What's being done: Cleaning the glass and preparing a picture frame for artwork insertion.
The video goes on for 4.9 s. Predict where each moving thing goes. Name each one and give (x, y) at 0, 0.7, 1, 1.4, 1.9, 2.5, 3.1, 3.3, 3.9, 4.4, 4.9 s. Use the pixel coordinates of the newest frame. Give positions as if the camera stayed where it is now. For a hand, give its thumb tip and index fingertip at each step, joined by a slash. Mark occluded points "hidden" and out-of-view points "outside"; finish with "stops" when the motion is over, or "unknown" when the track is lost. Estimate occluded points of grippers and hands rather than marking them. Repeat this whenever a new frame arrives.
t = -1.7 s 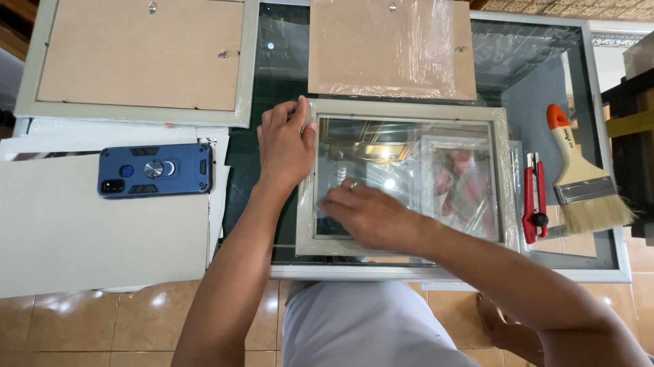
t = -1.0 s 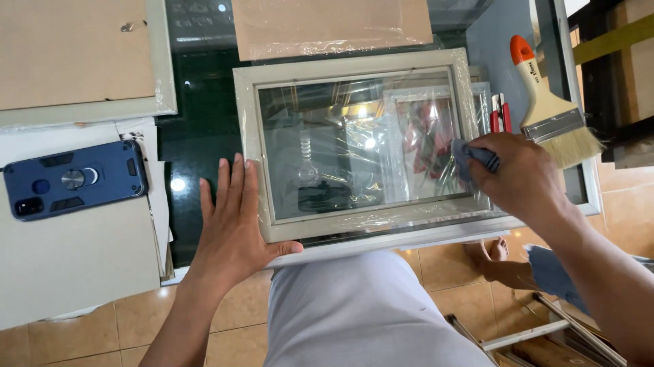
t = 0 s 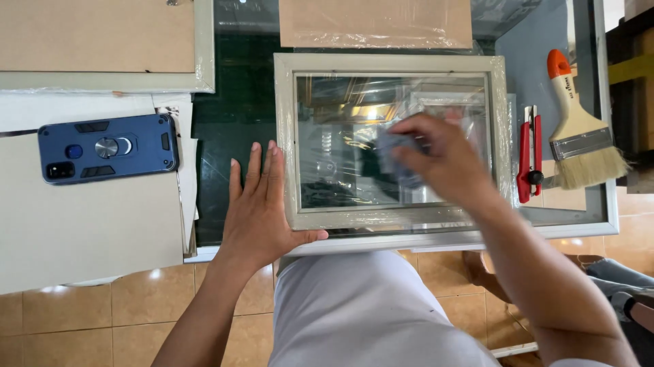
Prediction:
small blue-grey cloth: (399, 155) (315, 154) (490, 120) (324, 114) (485, 100) (303, 123) (378, 209) (378, 202) (322, 91) (389, 80) (469, 83)
left hand: (328, 241)/(273, 149) (330, 247)/(275, 152) (329, 248)/(275, 152) (331, 245)/(275, 152) (328, 250)/(276, 151) (327, 248)/(276, 156) (366, 234)/(357, 172) (384, 222)/(379, 191) (318, 103)/(317, 78) (379, 114)/(388, 82) (452, 109)/(456, 97)
right hand: (396, 150)/(389, 136) (319, 159)/(317, 147) (485, 119)/(491, 99) (333, 144)/(329, 122) (490, 103)/(493, 89) (313, 132)/(301, 118) (394, 197)/(374, 177) (381, 202)/(377, 182) (507, 81)/(517, 62) (509, 84)/(505, 66) (503, 84)/(504, 67)

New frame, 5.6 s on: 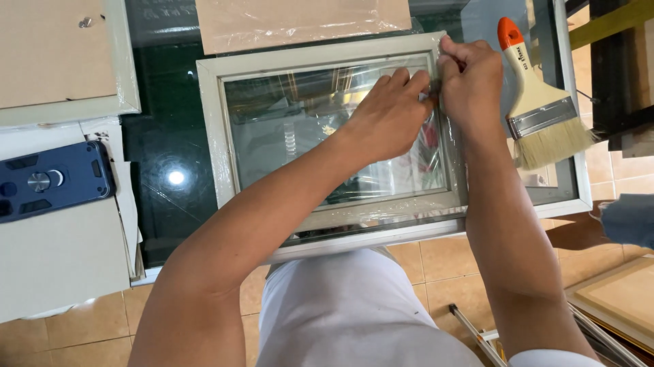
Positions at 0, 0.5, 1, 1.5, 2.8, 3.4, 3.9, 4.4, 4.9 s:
small blue-grey cloth: (426, 94) (439, 162) (369, 191) (291, 147) (230, 96) (328, 160) (303, 127) (457, 91) (418, 122)
left hand: (410, 118)/(422, 111) (438, 179)/(436, 173) (349, 209)/(385, 203) (304, 158)/(280, 132) (216, 129)/(202, 99) (227, 137)/(187, 96) (282, 246)/(212, 149) stops
right hand: (446, 61)/(446, 42) (437, 62)/(447, 43) (441, 67)/(449, 48) (339, 183)/(323, 130) (247, 122)/(239, 92) (339, 171)/(332, 147) (321, 148)/(343, 119) (466, 105)/(449, 98) (411, 148)/(409, 117)

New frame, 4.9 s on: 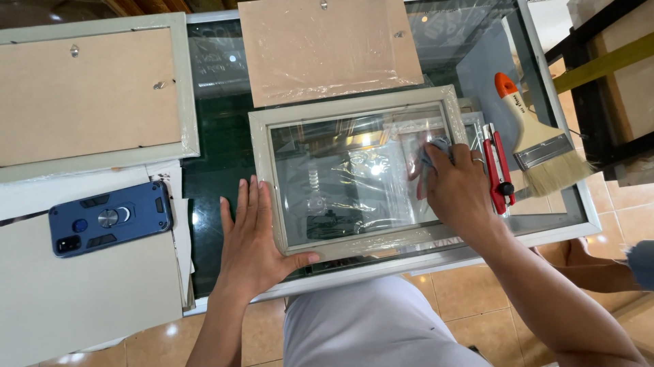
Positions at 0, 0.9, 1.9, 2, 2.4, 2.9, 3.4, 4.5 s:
small blue-grey cloth: (434, 152) (360, 131) (461, 195) (446, 195) (301, 223) (419, 134) (417, 111) (289, 129)
left hand: (320, 265)/(259, 184) (320, 266)/(258, 180) (314, 275)/(256, 190) (315, 273)/(256, 191) (314, 269)/(254, 191) (313, 272)/(253, 191) (314, 272)/(255, 192) (309, 268)/(254, 199)
right hand: (429, 174)/(426, 149) (375, 151)/(371, 129) (480, 206)/(455, 193) (469, 205)/(442, 197) (322, 233)/(300, 229) (428, 148)/(434, 126) (411, 134)/(419, 121) (308, 141)/(301, 125)

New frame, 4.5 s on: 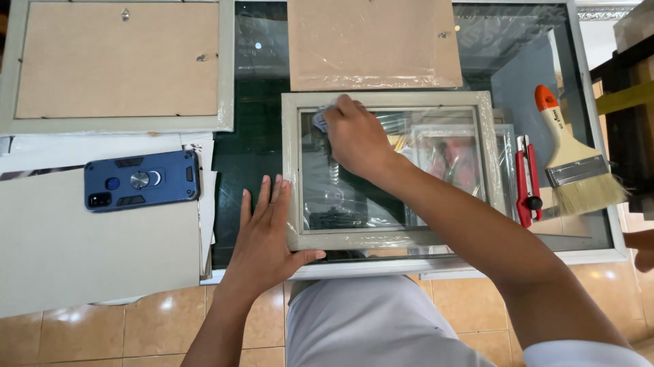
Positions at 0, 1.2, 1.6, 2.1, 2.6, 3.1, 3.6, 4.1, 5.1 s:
small blue-grey cloth: (322, 119) (326, 217) (294, 121) (460, 112) (465, 212) (303, 203) (468, 186) (306, 180) (437, 131)
left hand: (327, 257)/(282, 183) (323, 259)/(281, 184) (284, 119)/(291, 97) (291, 123)/(293, 95) (290, 120)/(292, 91) (290, 117)/(292, 90) (292, 119)/(296, 93) stops
right hand: (339, 133)/(334, 117) (337, 230)/(318, 223) (306, 132)/(301, 110) (463, 116)/(464, 109) (475, 221)/(464, 209) (322, 218)/(303, 216) (470, 192)/(462, 184) (326, 187)/(311, 180) (435, 142)/(451, 129)

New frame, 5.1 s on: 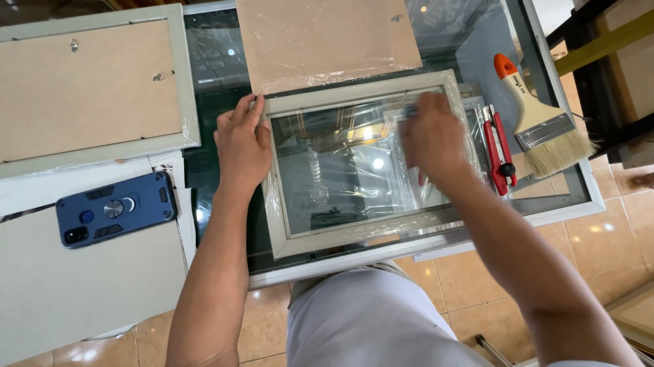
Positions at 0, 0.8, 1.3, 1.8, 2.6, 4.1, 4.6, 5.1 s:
small blue-grey cloth: (411, 112) (302, 214) (306, 117) (436, 101) (402, 100) (367, 151) (342, 146) (323, 116)
left hand: (266, 126)/(263, 98) (264, 123)/(256, 97) (265, 126)/(258, 97) (269, 123)/(258, 95) (408, 257)/(409, 223) (383, 248)/(399, 229) (276, 120)/(261, 89) (267, 126)/(251, 91)
right hand: (410, 123)/(424, 108) (314, 225)/(301, 219) (308, 123)/(313, 114) (440, 105)/(443, 97) (423, 112)/(404, 103) (384, 156)/(368, 149) (359, 149)/(341, 144) (336, 122)/(322, 117)

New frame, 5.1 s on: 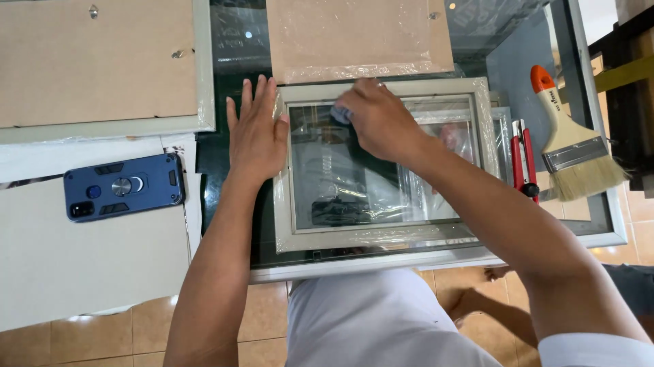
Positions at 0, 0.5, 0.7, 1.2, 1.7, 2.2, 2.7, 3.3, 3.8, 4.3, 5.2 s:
small blue-grey cloth: (340, 113) (333, 200) (296, 111) (310, 223) (460, 107) (289, 124) (336, 207) (362, 202) (339, 149) (322, 112) (431, 111)
cream picture frame with clear glass: (387, 163) (387, 163) (387, 163) (387, 163) (387, 163) (387, 163) (387, 163) (387, 163) (386, 163) (374, 162) (370, 163)
left hand: (282, 117)/(269, 79) (280, 116)/(269, 83) (273, 113)/(270, 85) (277, 109)/(270, 85) (277, 109)/(272, 84) (271, 110)/(269, 84) (268, 100)/(251, 74) (357, 191)/(364, 173) (295, 110)/(287, 103) (310, 131)/(308, 112) (413, 121)/(416, 109)
right hand: (353, 121)/(339, 115) (345, 210)/(329, 204) (308, 115)/(295, 107) (328, 230)/(309, 221) (464, 111)/(469, 105) (297, 126)/(290, 122) (333, 210)/(323, 200) (369, 197)/(387, 141) (473, 105)/(491, 78) (480, 103)/(487, 88) (491, 110)/(486, 89)

